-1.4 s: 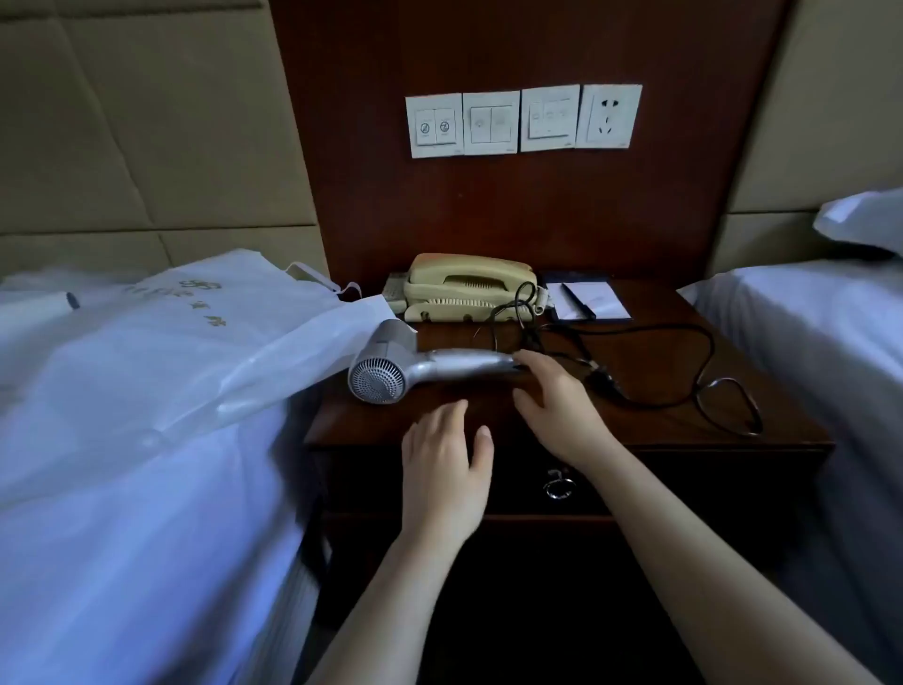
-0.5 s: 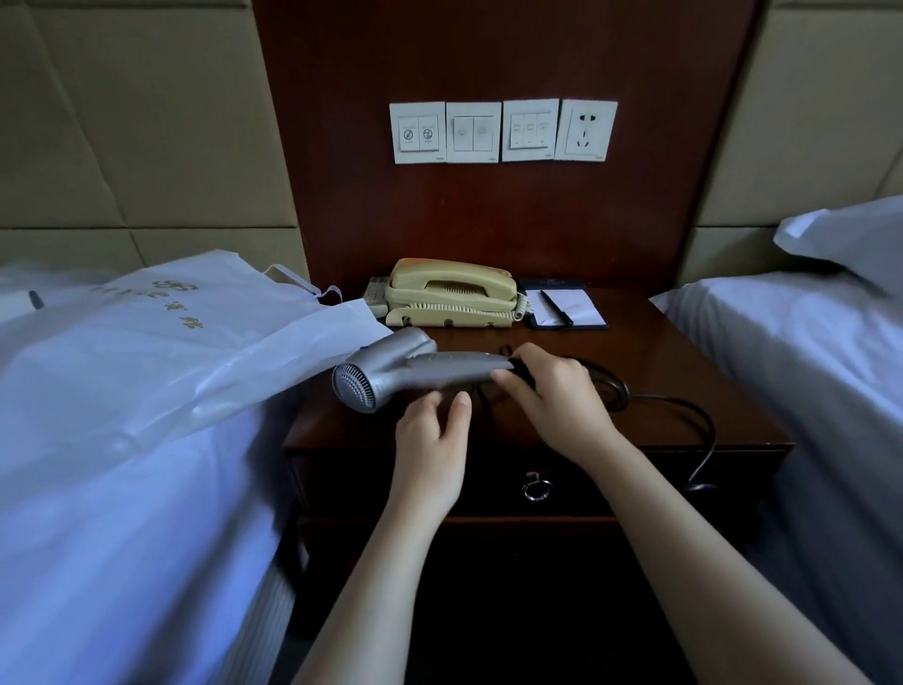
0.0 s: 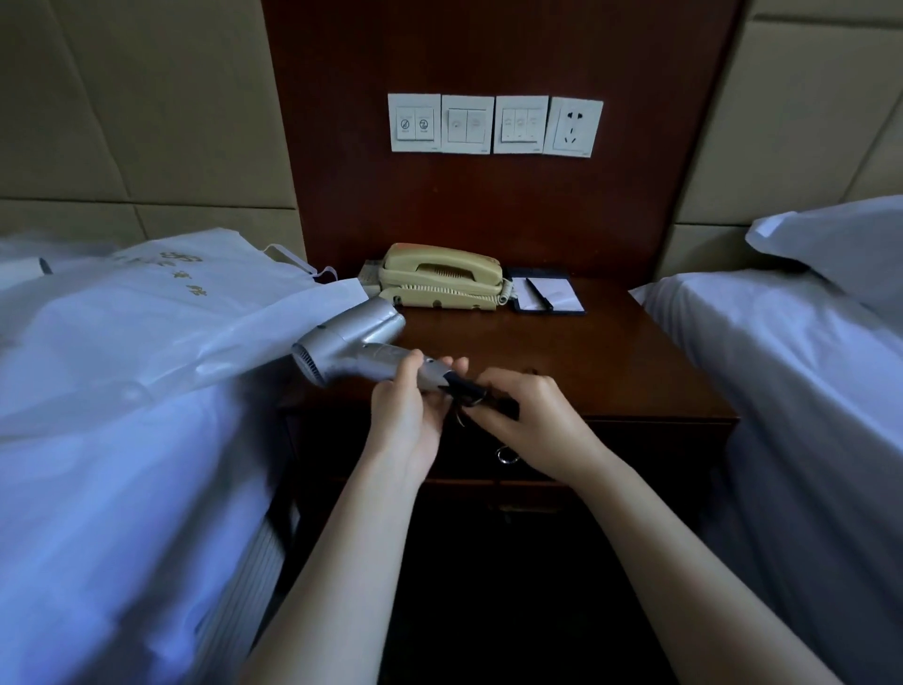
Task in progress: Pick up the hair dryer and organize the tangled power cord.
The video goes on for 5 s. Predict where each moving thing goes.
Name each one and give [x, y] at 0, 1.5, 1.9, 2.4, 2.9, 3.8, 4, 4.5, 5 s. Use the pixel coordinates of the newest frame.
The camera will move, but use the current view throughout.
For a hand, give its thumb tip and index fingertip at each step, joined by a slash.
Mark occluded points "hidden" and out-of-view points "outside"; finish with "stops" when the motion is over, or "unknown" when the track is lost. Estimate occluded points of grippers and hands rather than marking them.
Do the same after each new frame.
silver hair dryer: [367, 353] [425, 271] [418, 243] [343, 251] [345, 266] [396, 215] [362, 223] [320, 225] [251, 231]
black power cord: [480, 403] [484, 317] [478, 290] [425, 364] [489, 352] [449, 276] [434, 294] [409, 308] [374, 342]
left hand: [420, 350]/[435, 356] [455, 343]/[431, 329] [454, 319]/[433, 308] [393, 311]/[376, 307] [394, 328]/[370, 329] [460, 304]/[428, 297] [429, 295]/[407, 290] [391, 287]/[372, 282] [334, 291]/[318, 287]
right hand: [466, 404]/[462, 398] [541, 300]/[539, 290] [454, 521]/[447, 479] [573, 457]/[595, 462] [634, 263]/[637, 281] [472, 231]/[464, 229] [528, 274]/[527, 254] [466, 439]/[452, 427] [440, 427]/[461, 457]

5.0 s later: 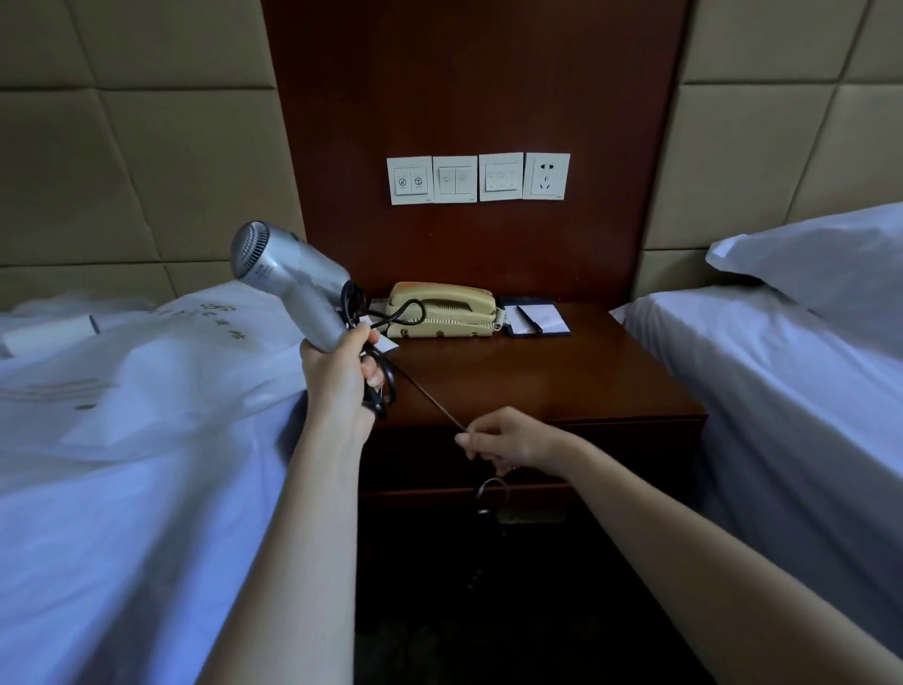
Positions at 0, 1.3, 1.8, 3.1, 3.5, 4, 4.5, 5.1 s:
silver hair dryer: [299, 285] [414, 327] [416, 325] [429, 318] [437, 313] [460, 346] [510, 354] [405, 303]
black power cord: [395, 367] [469, 378] [483, 385] [510, 388] [519, 367] [532, 334] [475, 333] [443, 402]
left hand: [364, 327]/[350, 325] [452, 357]/[433, 362] [442, 367]/[429, 368] [445, 375]/[435, 369] [442, 372]/[432, 356] [455, 374]/[432, 392] [433, 368]/[442, 414] [370, 361]/[385, 388]
right hand: [453, 434]/[473, 457] [444, 395]/[447, 355] [539, 361]/[527, 359] [512, 395]/[544, 397] [506, 374]/[542, 373] [473, 300]/[512, 280] [490, 288]/[513, 298] [478, 357]/[474, 362]

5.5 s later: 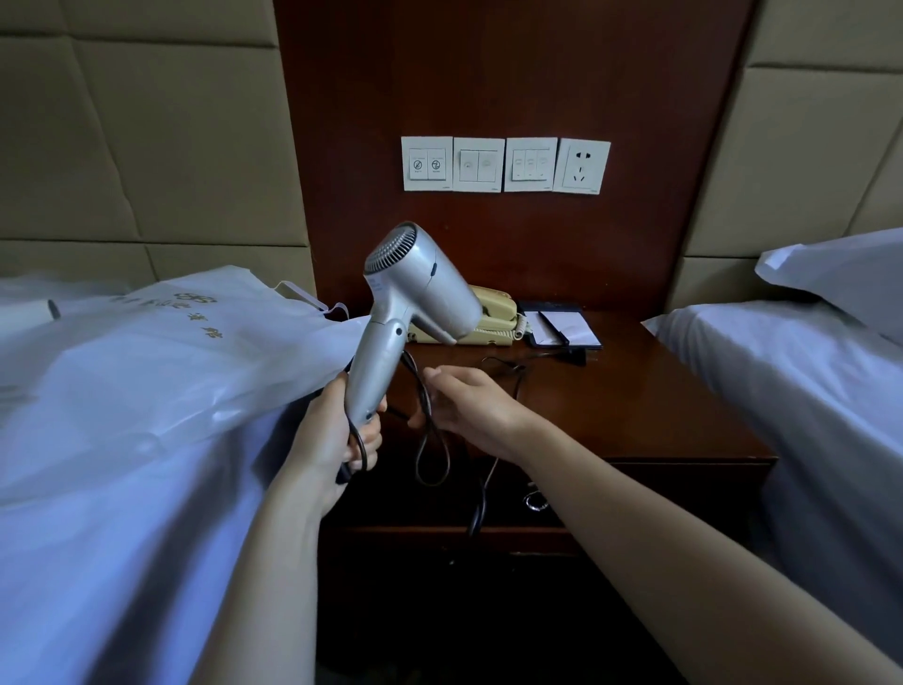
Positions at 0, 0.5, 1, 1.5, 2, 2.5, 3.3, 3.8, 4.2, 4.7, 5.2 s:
silver hair dryer: [402, 301] [414, 291] [361, 303] [368, 307] [390, 319] [338, 335] [340, 340] [359, 325] [399, 340] [460, 351] [515, 393]
black power cord: [435, 431] [445, 415] [473, 385] [520, 361] [537, 352] [543, 378] [545, 406] [504, 384] [496, 370] [497, 355] [511, 365]
left hand: [361, 379]/[381, 408] [382, 379]/[400, 410] [334, 350]/[371, 398] [361, 353]/[372, 393] [378, 364]/[386, 401] [332, 375]/[342, 412] [351, 374]/[371, 406] [370, 385]/[367, 395] [398, 412]/[372, 399] [417, 389]/[423, 428] [432, 424]/[447, 457]
right hand: [423, 373]/[425, 399] [416, 320]/[379, 352] [473, 331]/[466, 407] [534, 345]/[531, 385] [571, 332]/[586, 364] [619, 325]/[632, 342] [475, 411]/[466, 454] [509, 393]/[537, 417] [486, 372]/[496, 389] [460, 371]/[489, 387] [562, 304]/[587, 348]

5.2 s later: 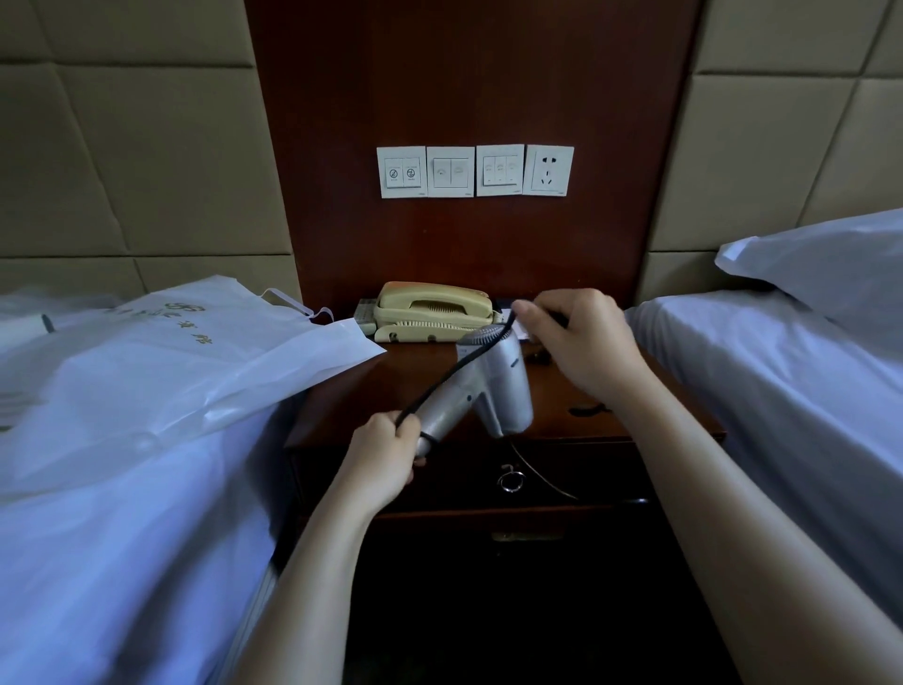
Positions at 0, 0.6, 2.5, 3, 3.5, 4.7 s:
silver hair dryer: [480, 381] [486, 340] [509, 463] [468, 343] [420, 323] [500, 449]
black power cord: [473, 356] [492, 397] [466, 410] [479, 406] [446, 406] [457, 397]
left hand: [406, 413]/[420, 442] [411, 399]/[440, 442] [418, 443]/[400, 470] [390, 390]/[425, 438] [389, 366]/[394, 386] [426, 423]/[408, 463]
right hand: [513, 300]/[539, 338] [548, 376]/[559, 405] [515, 390]/[547, 410] [501, 397]/[537, 423] [470, 411]/[519, 425] [499, 401]/[522, 421]

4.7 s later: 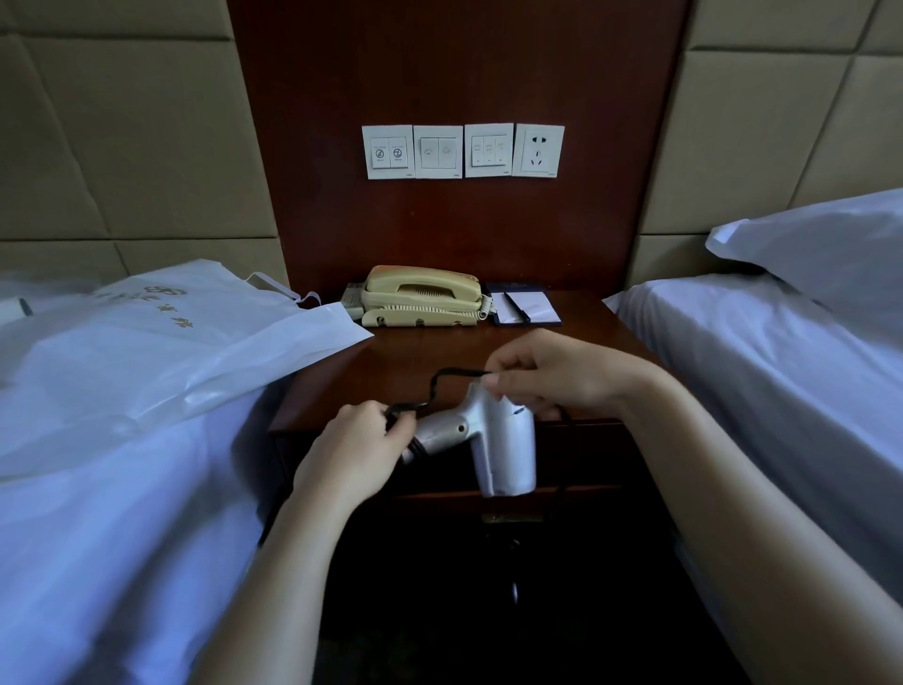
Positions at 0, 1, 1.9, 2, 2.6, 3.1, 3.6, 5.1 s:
silver hair dryer: [483, 431] [414, 313] [459, 399] [455, 399] [501, 404] [521, 408] [410, 324] [484, 425]
black power cord: [437, 379] [446, 390] [429, 395] [422, 393] [461, 372] [457, 393] [456, 396] [466, 377]
left hand: [408, 405]/[390, 445] [352, 360]/[386, 408] [459, 399]/[427, 414] [450, 393]/[424, 412] [431, 408]/[421, 444] [443, 414]/[454, 453] [382, 368]/[395, 376] [431, 412]/[414, 455]
right hand: [480, 382]/[502, 402] [523, 385]/[546, 417] [421, 356]/[440, 391] [422, 359]/[440, 392] [518, 318]/[542, 349] [554, 379]/[561, 397] [515, 414]/[520, 446] [528, 346]/[571, 372]

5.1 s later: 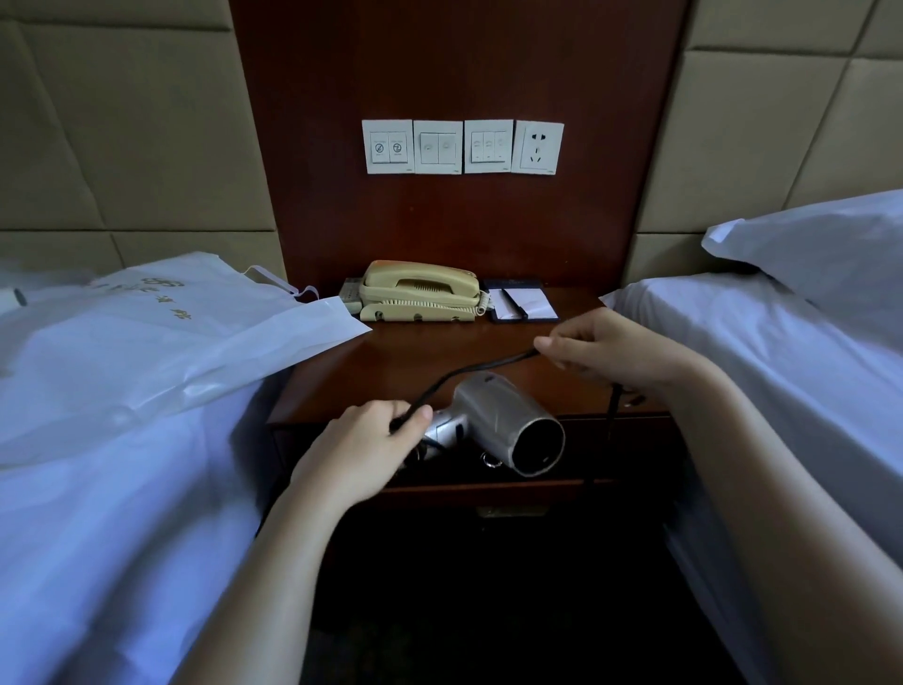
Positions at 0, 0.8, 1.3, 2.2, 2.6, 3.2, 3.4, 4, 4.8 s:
silver hair dryer: [483, 418] [425, 318] [410, 316] [466, 372] [451, 381] [438, 392] [424, 384] [444, 388] [527, 426]
black power cord: [466, 370] [442, 389] [425, 401] [459, 370] [486, 394] [512, 355] [503, 370] [508, 438] [497, 377]
left hand: [430, 405]/[413, 447] [377, 365]/[422, 397] [390, 357]/[395, 379] [450, 389]/[414, 400] [418, 394]/[400, 403] [389, 404]/[378, 421] [376, 399]/[361, 422] [414, 398]/[386, 423] [465, 419]/[456, 443]
right hand: [527, 340]/[569, 366] [509, 406]/[527, 436] [448, 390]/[482, 406] [485, 374]/[479, 349] [508, 380]/[500, 387] [607, 324]/[614, 361] [580, 362]/[589, 390] [485, 412]/[470, 447] [570, 321]/[558, 354]

